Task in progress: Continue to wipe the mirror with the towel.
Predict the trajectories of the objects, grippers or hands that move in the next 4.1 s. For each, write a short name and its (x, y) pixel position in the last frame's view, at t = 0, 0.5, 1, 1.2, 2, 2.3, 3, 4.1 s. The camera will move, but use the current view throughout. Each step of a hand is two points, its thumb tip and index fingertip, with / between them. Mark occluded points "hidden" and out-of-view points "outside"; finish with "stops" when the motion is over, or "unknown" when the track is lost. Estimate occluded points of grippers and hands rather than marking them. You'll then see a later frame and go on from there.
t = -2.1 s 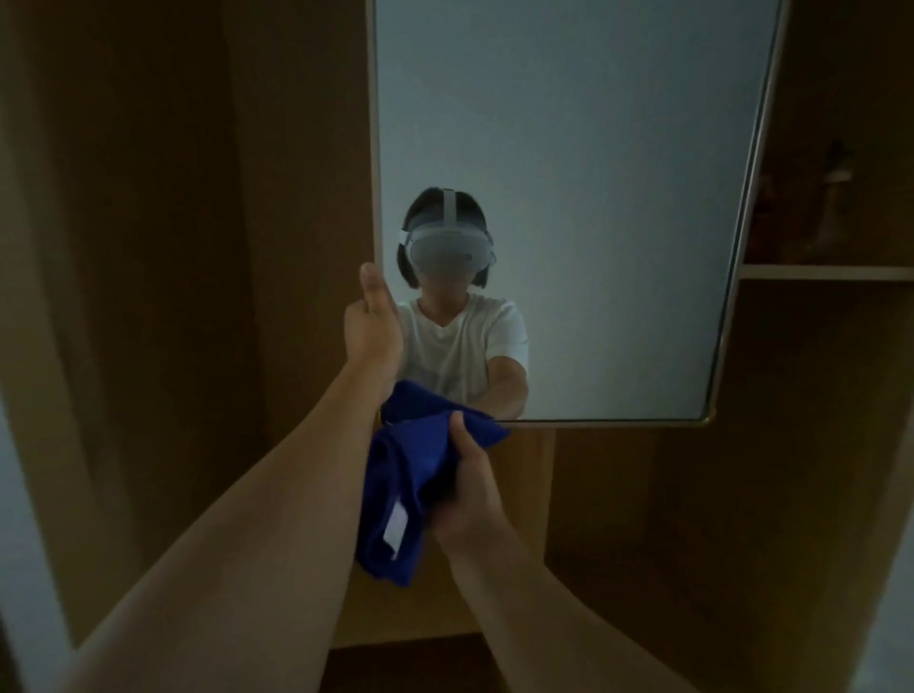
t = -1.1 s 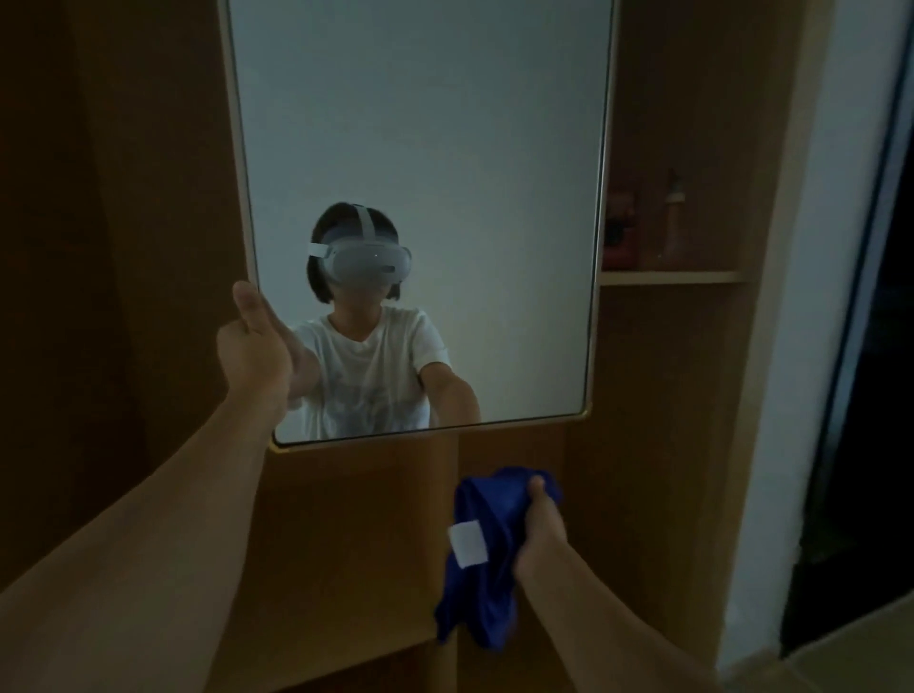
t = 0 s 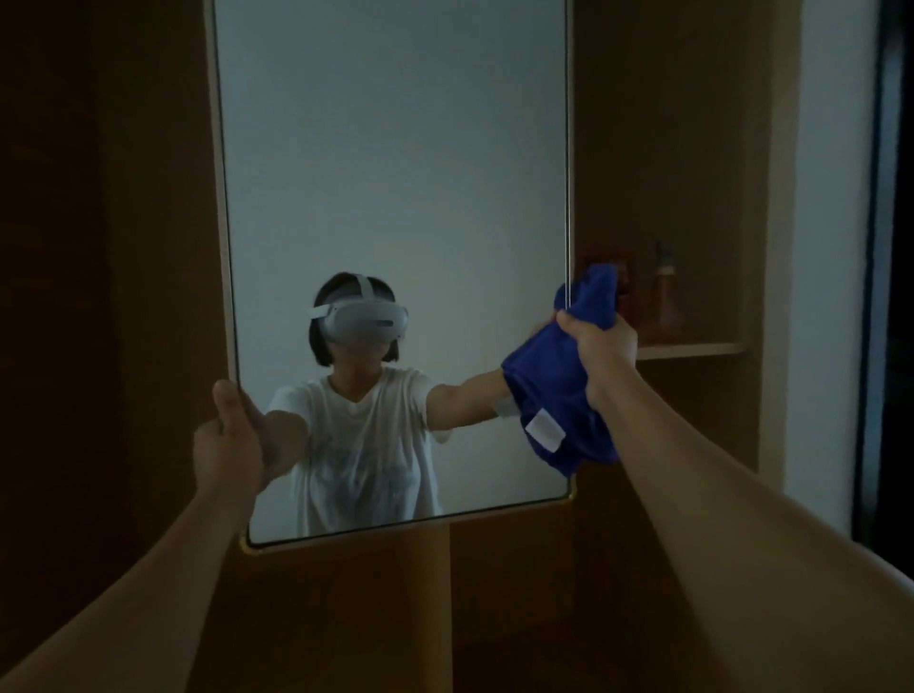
blue towel: (566, 379) (562, 171) outside outside outside outside outside (305, 82)
framed full-length mirror: (397, 243) (383, 118) outside outside outside outside outside outside
left hand: (215, 381)/(254, 410) (183, 57)/(195, 101) outside outside outside outside outside outside/(222, 35)
right hand: (553, 307)/(576, 307) (548, 111)/(565, 112) outside outside outside outside outside (251, 114)/(204, 48)

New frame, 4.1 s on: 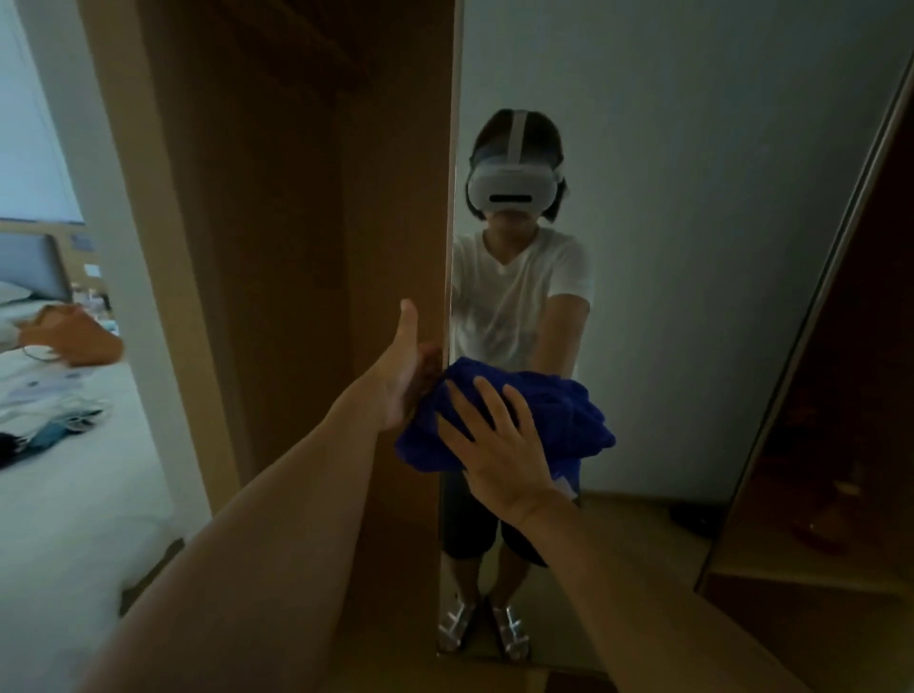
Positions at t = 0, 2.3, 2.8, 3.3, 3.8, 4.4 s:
blue towel: (507, 424) (632, 15) outside (597, 386) (545, 504) (596, 619)
framed full-length mirror: (628, 286) (609, 267) (604, 264) (591, 306) (580, 329) (576, 356)
left hand: (410, 299)/(452, 353) (426, 312)/(462, 347) (423, 323)/(446, 347) (428, 319)/(433, 334) (427, 425)/(428, 439) (422, 425)/(420, 429)
right hand: (469, 455)/(445, 410) (580, 18)/outside outside (562, 403)/(552, 355) (518, 515)/(492, 497) (589, 655)/(554, 637)

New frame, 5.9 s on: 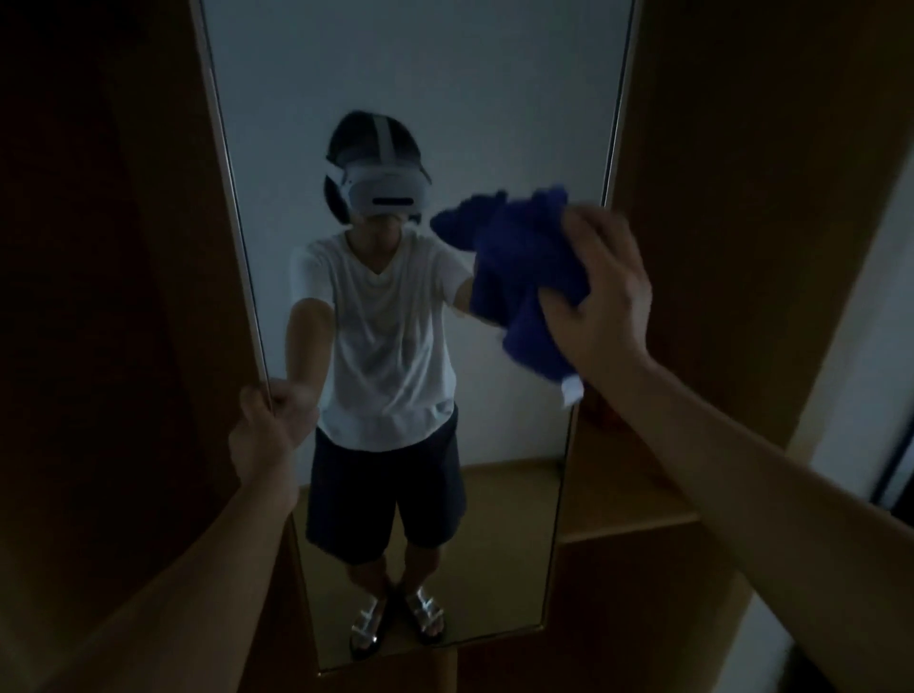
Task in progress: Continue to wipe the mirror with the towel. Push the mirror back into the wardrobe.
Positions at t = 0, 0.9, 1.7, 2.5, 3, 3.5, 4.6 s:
blue towel: (521, 279) (492, 477) (546, 664) (571, 491) (578, 518) (600, 552) (538, 620)
framed full-length mirror: (421, 293) (420, 296) (422, 386) (419, 297) (440, 282) (446, 276) (428, 283)
left hand: (250, 388)/(274, 399) (256, 444)/(284, 467) (262, 496)/(291, 501) (285, 457)/(272, 467) (301, 443)/(285, 452) (436, 460)/(426, 462) (430, 467)/(410, 455)
right hand: (547, 269)/(562, 203) (465, 512)/(444, 467) (521, 676)/(495, 662) (570, 474)/(559, 431) (576, 485)/(565, 451) (588, 500)/(575, 487) (439, 572)/(454, 563)

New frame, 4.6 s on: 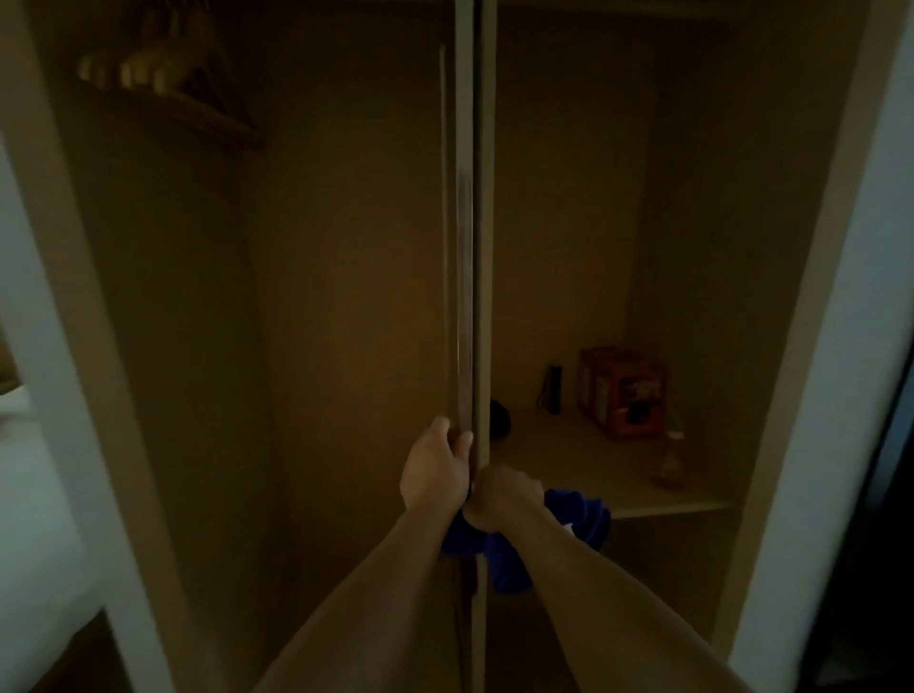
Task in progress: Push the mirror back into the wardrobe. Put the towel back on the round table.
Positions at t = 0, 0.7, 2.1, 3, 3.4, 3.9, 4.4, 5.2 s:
blue towel: (536, 532) (517, 502) (409, 529) outside outside outside outside outside
left hand: (466, 427)/(453, 423) (461, 406)/(451, 405) (286, 522)/(281, 533) outside unknown
right hand: (471, 498)/(481, 497) (457, 481)/(453, 480) (359, 547)/(336, 526) outside outside outside outside unknown

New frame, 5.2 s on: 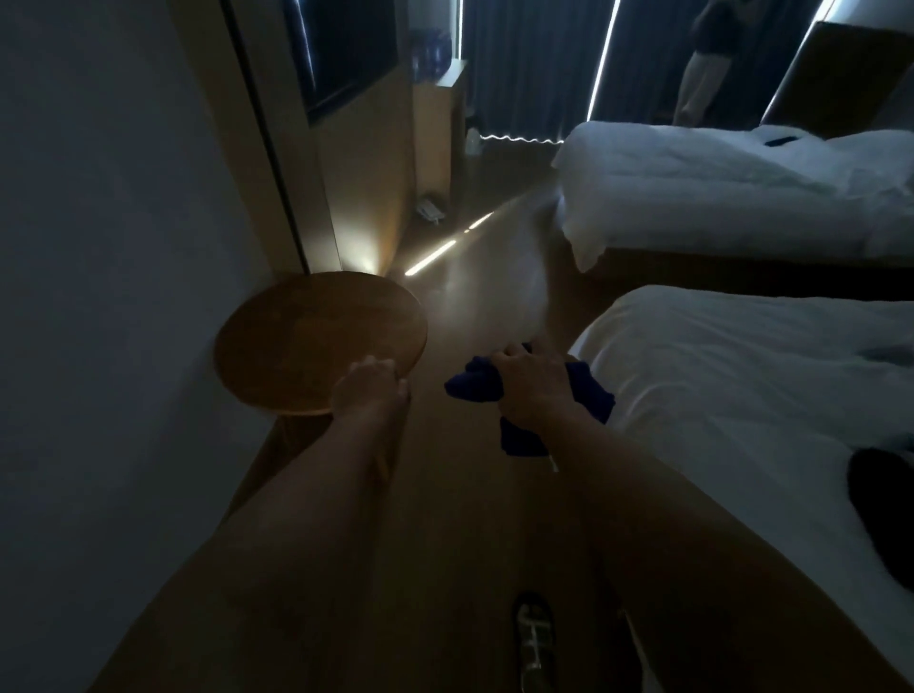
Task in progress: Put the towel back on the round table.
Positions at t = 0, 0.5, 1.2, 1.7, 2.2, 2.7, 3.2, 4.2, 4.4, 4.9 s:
blue towel: (536, 400) (523, 278) (424, 215) (368, 224) (351, 244) (346, 303) (347, 330) (346, 327) stops
left hand: (402, 376)/(390, 374) (425, 288)/(414, 290) (346, 226)/(340, 231) (312, 244)/(305, 248) (319, 265)/(307, 271) (324, 307)/(330, 314) (344, 330)/(331, 345) (317, 336)/(308, 347) stops
right hand: (501, 392)/(492, 364) (496, 275)/(485, 258) (403, 213)/(389, 204) (353, 226)/(333, 221) (337, 248)/(320, 248) (331, 301)/(318, 303) (346, 320)/(343, 307) (324, 306)/(329, 310) (326, 298)/(323, 299) (327, 307)/(327, 301)

